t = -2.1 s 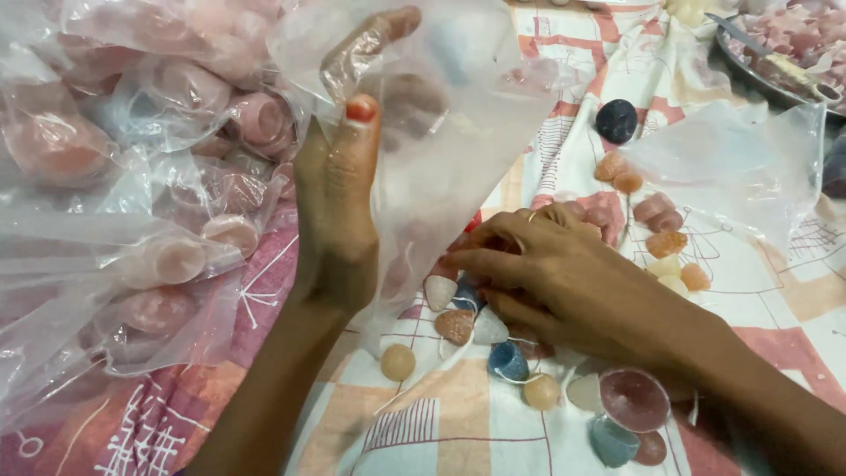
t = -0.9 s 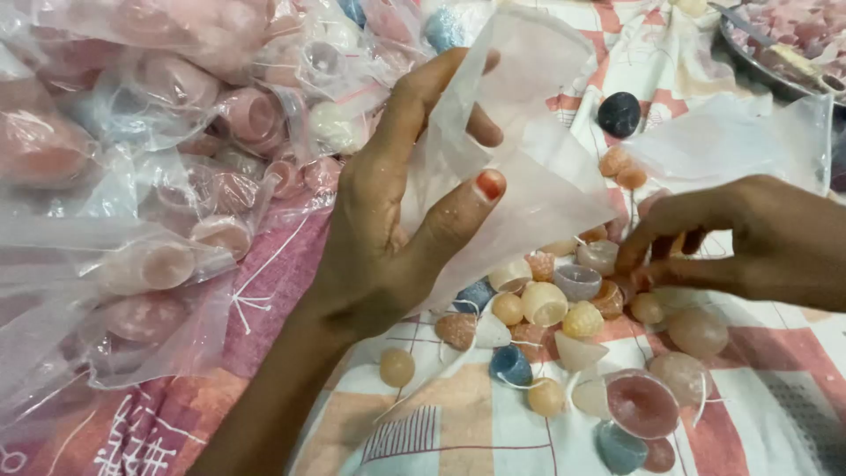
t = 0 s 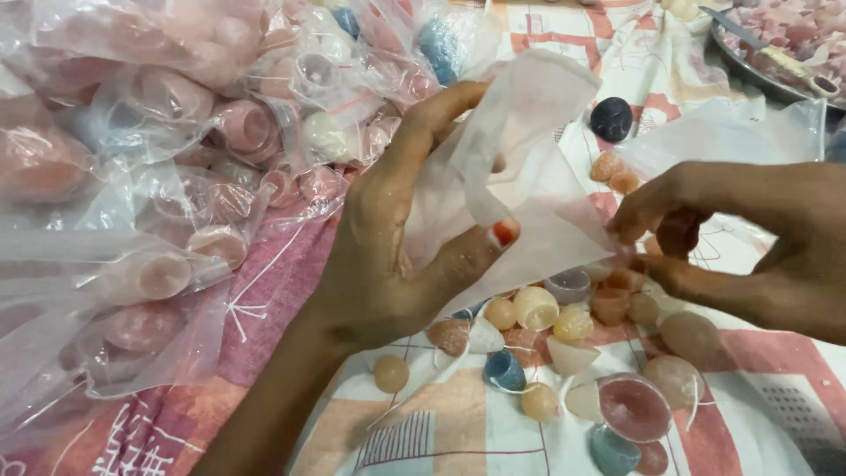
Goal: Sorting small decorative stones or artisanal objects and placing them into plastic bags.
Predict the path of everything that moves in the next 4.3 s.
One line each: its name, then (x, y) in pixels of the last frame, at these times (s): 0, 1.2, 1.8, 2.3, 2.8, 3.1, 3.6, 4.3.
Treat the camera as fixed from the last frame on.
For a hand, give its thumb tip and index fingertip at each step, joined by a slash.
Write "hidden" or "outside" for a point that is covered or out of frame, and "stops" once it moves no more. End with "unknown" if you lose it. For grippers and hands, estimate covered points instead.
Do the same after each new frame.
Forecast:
frosted plastic bag: (509, 192) (478, 167) (490, 174) (508, 183) (439, 158) (409, 147) (380, 160) (464, 168)
small mauve wax piece with wick: (650, 459) hidden hidden (576, 177) (498, 324) (455, 404) stops
large mauve wax bowl: (633, 406) hidden (683, 460) stops
left hand: (507, 236)/(467, 109) (451, 176)/(445, 78) (458, 190)/(451, 90) (493, 220)/(469, 98) (407, 157)/(420, 71) (352, 118)/(376, 50) (318, 121)/(349, 53) (410, 175)/(416, 76)

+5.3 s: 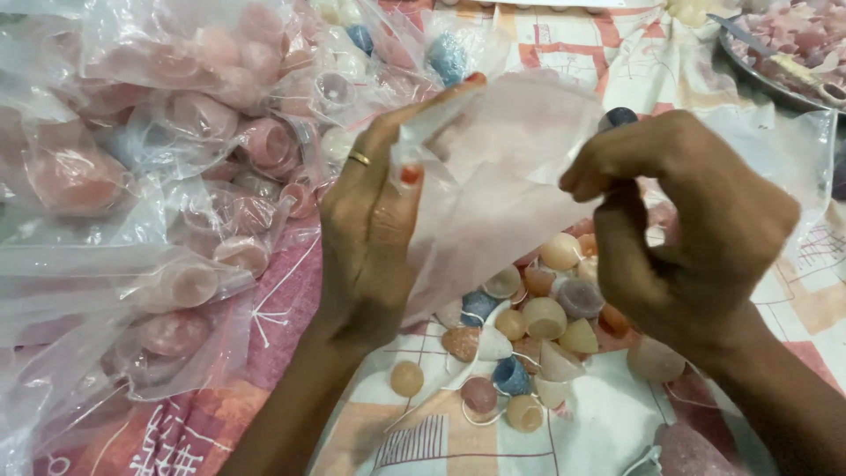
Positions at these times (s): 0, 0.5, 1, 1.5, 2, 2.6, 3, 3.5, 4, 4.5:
frosted plastic bag: (496, 185) (410, 167) (474, 191) (486, 232) (494, 224) (518, 218) (504, 215) (499, 207) (519, 227) (529, 232)
small mauve wax piece with wick: (478, 394) (523, 297) (579, 174) (498, 213) (517, 185) hidden hidden hidden hidden hidden
small dusty pink wax piece: (657, 222) (657, 222) (657, 222) (657, 222) (657, 222) (657, 222) (646, 226) (625, 202) (641, 203) hidden
small dusty pink wax piece: (684, 236) (684, 236) (684, 236) (684, 236) (684, 236) (684, 236) (672, 236) (650, 220) hidden hidden
left hand: (406, 170)/(440, 117) (280, 135)/(341, 75) (391, 165)/(436, 98) (455, 196)/(518, 146) (467, 197)/(503, 138) (450, 191)/(491, 127) (433, 180)/(479, 120) (429, 178)/(485, 130) (456, 210)/(502, 132) (536, 300)/(531, 166)
right hand: (619, 170)/(585, 174) (491, 428)/(501, 415) (549, 262)/(536, 212) (507, 223)/(528, 197) (509, 206)/(530, 182) (724, 96)/(695, 124) (657, 239)/(683, 229) (649, 227)/(640, 211) (663, 211)/(650, 194) (559, 253)/(548, 227)

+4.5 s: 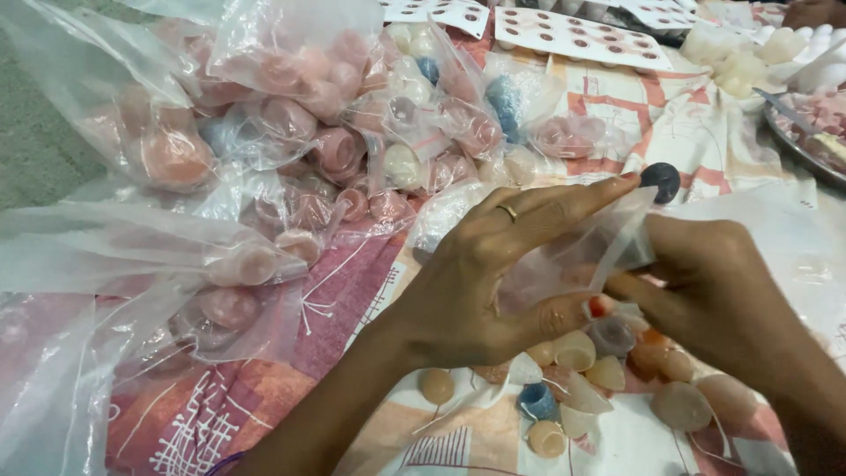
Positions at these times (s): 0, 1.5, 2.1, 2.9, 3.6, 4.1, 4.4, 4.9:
frosted plastic bag: (582, 258) (569, 257) (553, 264) (558, 199) (548, 226) (558, 252) (551, 266) (555, 263)
left hand: (594, 316)/(601, 197) (538, 229)/(566, 179) (550, 237)/(583, 194) (565, 245)/(564, 154) (489, 191)/(498, 181) (553, 260)/(543, 218) (545, 253)/(547, 226) (536, 238)/(541, 220)
right hand: (602, 283)/(594, 258) (653, 254)/(642, 208) (570, 276)/(574, 255) (608, 255)/(624, 222) (588, 257)/(581, 208) (606, 245)/(608, 237) (587, 262)/(580, 238) (591, 261)/(578, 235)

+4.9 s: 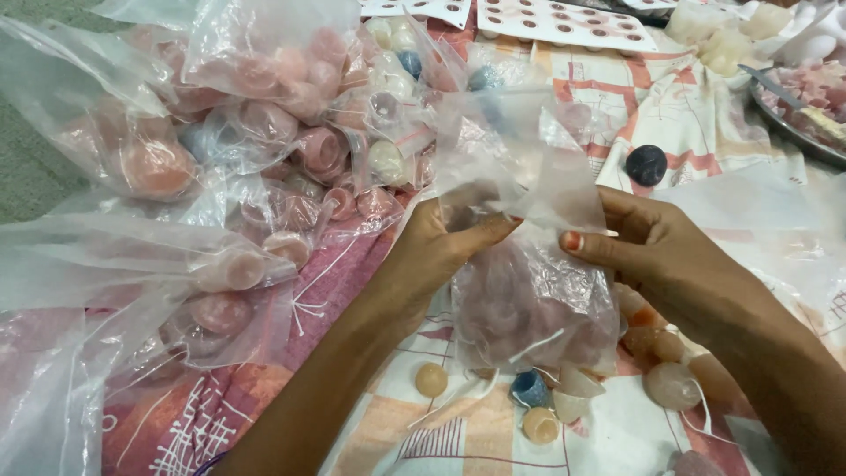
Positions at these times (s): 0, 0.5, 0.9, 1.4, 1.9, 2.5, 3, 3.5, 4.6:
frosted plastic bag: (529, 245) (549, 281) (545, 287) (540, 231) (338, 97) (297, 76) (303, 80) (288, 133) (288, 133)
left hand: (510, 221)/(516, 204) (464, 248)/(494, 251) (452, 172)/(508, 188) (493, 219)/(511, 201) (389, 180)/(386, 103) (366, 137)/(362, 57) (405, 151)/(373, 81) (453, 211)/(451, 207) (435, 196)/(421, 187)
right hand: (568, 241)/(555, 217) (604, 238)/(567, 238) (608, 232)/(598, 260) (637, 220)/(595, 201) (633, 208)/(607, 164) (617, 210)/(596, 169) (619, 201)/(603, 163) (622, 211)/(598, 182) (574, 264)/(540, 247)

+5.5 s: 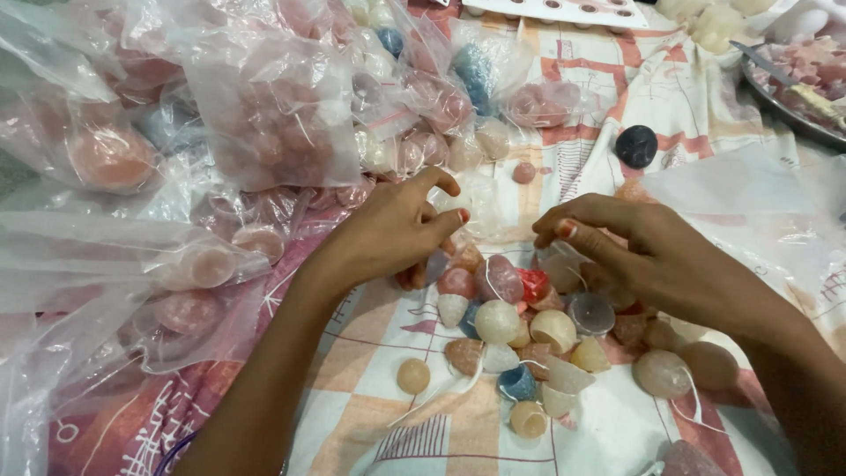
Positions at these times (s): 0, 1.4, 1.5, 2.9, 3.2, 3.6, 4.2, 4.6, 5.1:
clear zip bag of white pieces: (473, 205) (506, 207) (509, 227) (546, 183) (536, 182) (527, 187) (541, 192) (533, 210) (520, 217)
left hand: (462, 217)/(453, 199) (469, 177)/(475, 176) (473, 180)/(484, 179) (472, 169)/(476, 166) (479, 166)/(459, 178) (461, 151)/(466, 182) (482, 187)/(484, 153) (490, 202)/(495, 170) (472, 181)/(477, 134)
right hand: (556, 232)/(541, 249) (581, 227)/(564, 173) (550, 269)/(538, 179) (593, 200)/(574, 193) (584, 209)/(567, 187) (578, 210)/(563, 191) (593, 197)/(571, 187) (585, 207)/(560, 196) (582, 227)/(563, 196)

